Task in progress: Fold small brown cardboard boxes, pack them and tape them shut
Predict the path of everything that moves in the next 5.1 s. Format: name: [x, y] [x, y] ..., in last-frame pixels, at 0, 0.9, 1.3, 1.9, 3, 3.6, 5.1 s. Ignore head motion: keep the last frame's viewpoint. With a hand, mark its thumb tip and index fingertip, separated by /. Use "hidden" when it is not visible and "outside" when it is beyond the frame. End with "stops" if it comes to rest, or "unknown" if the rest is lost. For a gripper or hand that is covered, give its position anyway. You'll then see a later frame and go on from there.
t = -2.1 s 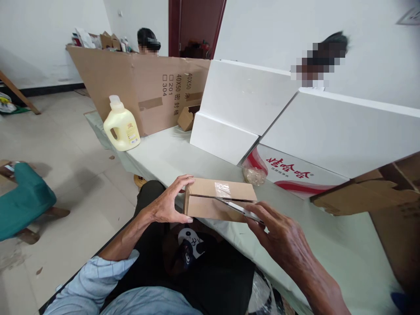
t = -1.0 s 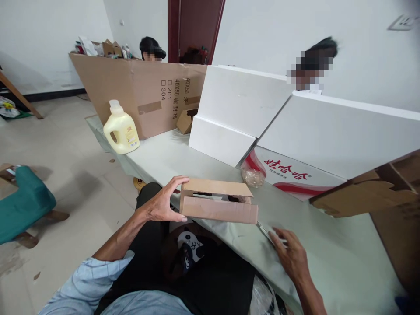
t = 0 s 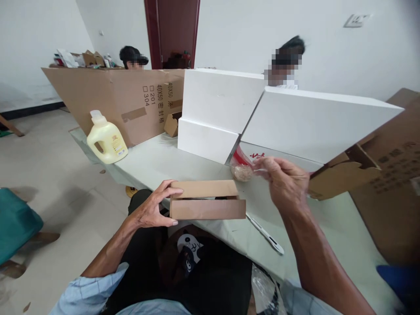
small brown cardboard box: [207, 200] [198, 191] [189, 167] stops
crumpled ball of clear tape: [242, 172] [242, 172] [242, 172] [244, 174] [236, 244] [228, 252] [217, 261]
left hand: [174, 222]/[183, 193] [172, 201]/[173, 177] [175, 175]/[168, 155] [239, 169]/[234, 168] [235, 246]/[244, 218] [230, 263]/[240, 226] [221, 272]/[234, 228]
right hand: [260, 161]/[253, 166] [259, 158]/[256, 161] [255, 166]/[252, 170] [262, 172]/[259, 178] [252, 220]/[246, 220] [243, 243]/[234, 242] [236, 265]/[226, 260]

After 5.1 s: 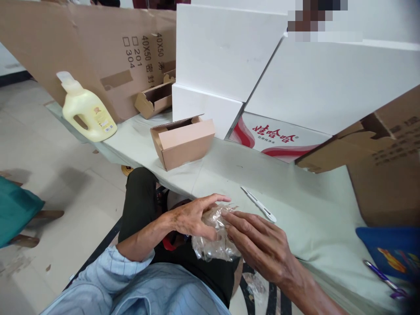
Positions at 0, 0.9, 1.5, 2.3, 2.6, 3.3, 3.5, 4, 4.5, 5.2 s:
small brown cardboard box: [184, 142] [184, 142] [184, 142] [184, 142] [184, 142] [184, 142] [184, 142] [184, 142] [184, 142] [196, 174]
crumpled ball of clear tape: [215, 233] [213, 236] [214, 243] [215, 247] [214, 246] [219, 225] [222, 215] [227, 193] [240, 172] [252, 150]
left hand: [219, 242]/[233, 202] [220, 222]/[230, 206] [216, 222]/[225, 217] [218, 208]/[230, 211] [217, 206]/[228, 210] [226, 211]/[223, 198] [231, 209]/[223, 195] [225, 196]/[220, 179] [170, 153]/[161, 132] [169, 171]/[174, 154]
right hand: [235, 237]/[225, 233] [237, 242]/[224, 236] [242, 251]/[223, 242] [249, 264]/[226, 250] [252, 263]/[224, 246] [236, 224]/[229, 219] [229, 204]/[233, 196] [236, 185]/[235, 191] unknown

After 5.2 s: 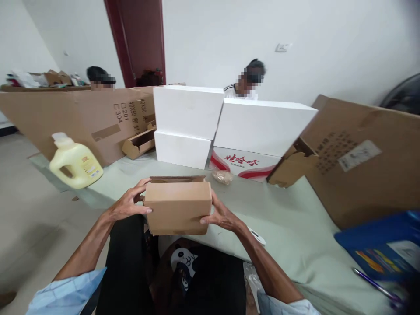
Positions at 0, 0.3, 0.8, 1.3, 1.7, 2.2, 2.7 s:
small brown cardboard box: [178, 207] [189, 208] [186, 215] [186, 214] [185, 213] [184, 213] [186, 207]
left hand: [152, 208]/[157, 190] [160, 205]/[160, 201] [155, 218]/[163, 210] [161, 220]/[155, 216] [161, 219]/[158, 215] [158, 215]/[158, 214] [159, 204]/[153, 198]
right hand: [202, 221]/[204, 182] [206, 232]/[214, 189] [204, 253]/[212, 199] [207, 237]/[215, 203] [213, 233]/[193, 221] [208, 241]/[198, 222] [206, 233]/[219, 217]

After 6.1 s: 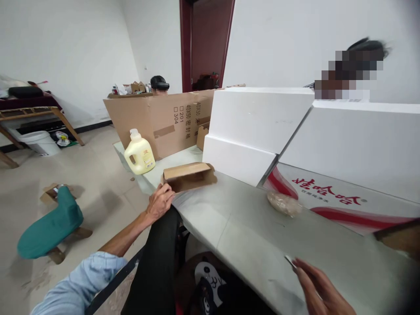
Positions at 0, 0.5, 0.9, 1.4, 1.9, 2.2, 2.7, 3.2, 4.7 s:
small brown cardboard box: [189, 178] [210, 208] [211, 207] [238, 236] [236, 248] [236, 260] [244, 264] [238, 262] [244, 256]
strip of clear tape: hidden hidden hidden [250, 217] [250, 217] [249, 244] [283, 227] [302, 209] hidden
left hand: [172, 194]/[175, 196] [172, 238]/[172, 246] [193, 195]/[192, 197] [201, 244]/[206, 204] [198, 258]/[212, 223] [196, 261]/[214, 233] [201, 266]/[217, 249] [199, 262]/[214, 248] [220, 246]/[224, 222]
right hand: [296, 268]/[293, 263] [267, 233]/[261, 228] [236, 222]/[233, 217] [259, 275]/[263, 256] [296, 279]/[299, 257] [256, 255]/[249, 243] [298, 222]/[289, 232] [305, 201]/[299, 204] [275, 281]/[255, 257]

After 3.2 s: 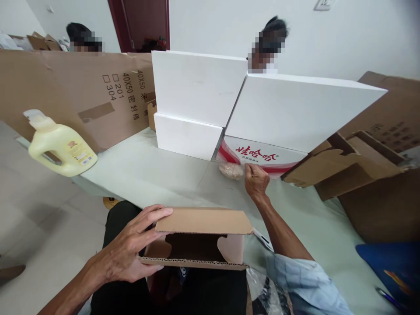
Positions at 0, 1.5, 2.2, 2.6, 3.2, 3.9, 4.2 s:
small brown cardboard box: [196, 239] [198, 235] [190, 226] [192, 227] [199, 231] [223, 226] outside
left hand: [160, 252]/[173, 234] [176, 232]/[180, 205] [146, 253]/[172, 204] [146, 251]/[176, 206] [147, 255]/[166, 200] [184, 192]/[163, 163] [173, 196]/[169, 180]
right hand: [245, 164]/[242, 167] [224, 246]/[208, 231] [215, 257]/[206, 224] [221, 255]/[207, 226] [231, 243]/[249, 229] [259, 268]/[259, 283] [395, 293]/[375, 304]

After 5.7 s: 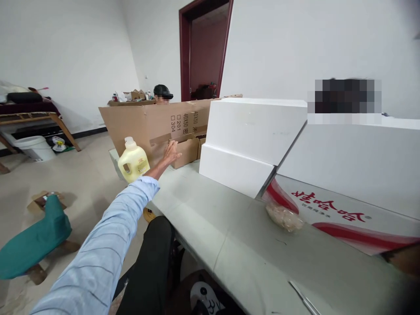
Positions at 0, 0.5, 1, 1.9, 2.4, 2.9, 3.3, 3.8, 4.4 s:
small brown cardboard box: [186, 152] [185, 156] [189, 198] [226, 254] [228, 264] [226, 269] [242, 252] [243, 273] [244, 310]
left hand: [181, 155]/[179, 145] [180, 157]/[178, 154] [163, 200]/[165, 202] [185, 258]/[193, 263] [189, 201]/[187, 212] [197, 218]/[200, 224] [206, 235]/[208, 213] [200, 246]/[198, 245] [198, 274]/[198, 266]

